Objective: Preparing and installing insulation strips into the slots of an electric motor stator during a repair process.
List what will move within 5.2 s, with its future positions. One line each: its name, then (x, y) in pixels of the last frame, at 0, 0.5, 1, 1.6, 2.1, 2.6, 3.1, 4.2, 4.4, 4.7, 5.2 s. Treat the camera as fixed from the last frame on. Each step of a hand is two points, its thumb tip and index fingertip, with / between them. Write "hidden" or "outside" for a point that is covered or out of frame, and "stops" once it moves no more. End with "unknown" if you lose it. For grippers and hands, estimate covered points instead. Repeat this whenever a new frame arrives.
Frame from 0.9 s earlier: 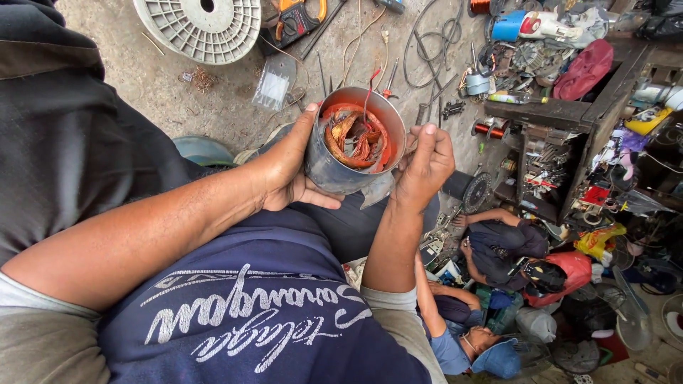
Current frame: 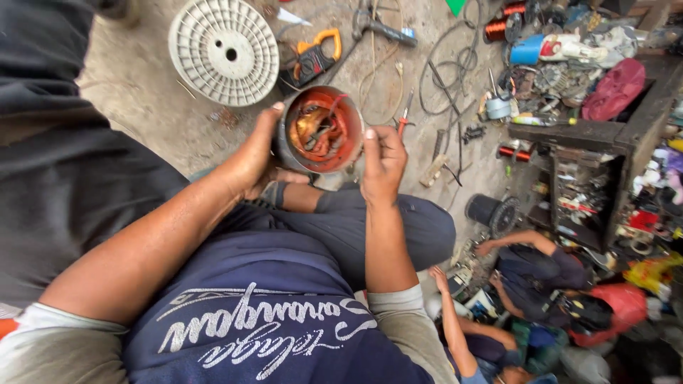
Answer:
cylindrical metal motor stator with copper windings: (321, 129) (249, 65) (244, 50) (248, 57) (243, 64) (242, 57) (245, 53) (235, 42) (233, 40) (235, 42) (241, 37)
left hand: (288, 93)/(300, 121) (221, 37)/(208, 25) (237, 66)/(203, 25) (260, 71)/(254, 57) (250, 71)/(240, 69) (239, 65)/(239, 63) (243, 85)/(236, 63) (228, 74)/(198, 17) (230, 71)/(197, 18) (234, 65)/outside (237, 48)/outside
right hand: (370, 131)/(365, 129) (276, 89)/(284, 63) (267, 66)/(278, 44) (268, 70)/(279, 49) (266, 78)/(274, 55) (257, 71)/(268, 58) (300, 81)/(307, 62) (238, 62)/(246, 54) (238, 62)/(243, 52) (251, 63)/(244, 50) (252, 53)/(249, 46)

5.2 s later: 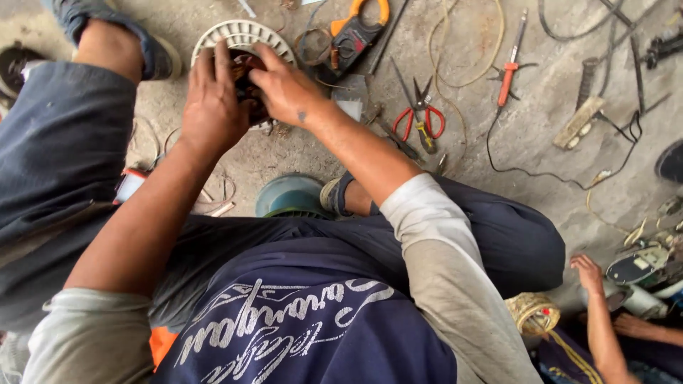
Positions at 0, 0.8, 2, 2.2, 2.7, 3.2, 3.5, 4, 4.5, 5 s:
cylindrical metal motor stator with copper windings: (248, 83) (246, 88) (257, 95) (259, 94) (250, 95) (253, 96) (256, 96) (257, 100) (257, 95) (266, 104)
left hand: (244, 96)/(217, 40) (240, 96)/(213, 44) (265, 105)/(235, 44) (250, 104)/(240, 60) (247, 105)/(227, 58) (242, 111)/(228, 61) (243, 111)/(232, 64) (260, 116)/(235, 45) (274, 116)/(243, 68) (267, 124)/(241, 70)
right hand: (269, 90)/(264, 84) (272, 95)/(255, 96) (269, 96)/(267, 98) (271, 96)/(267, 97) (273, 101)/(260, 92) (263, 101)/(258, 98) (264, 103)/(253, 95) (278, 104)/(262, 98) (281, 103)/(267, 103) (293, 116)/(267, 110)

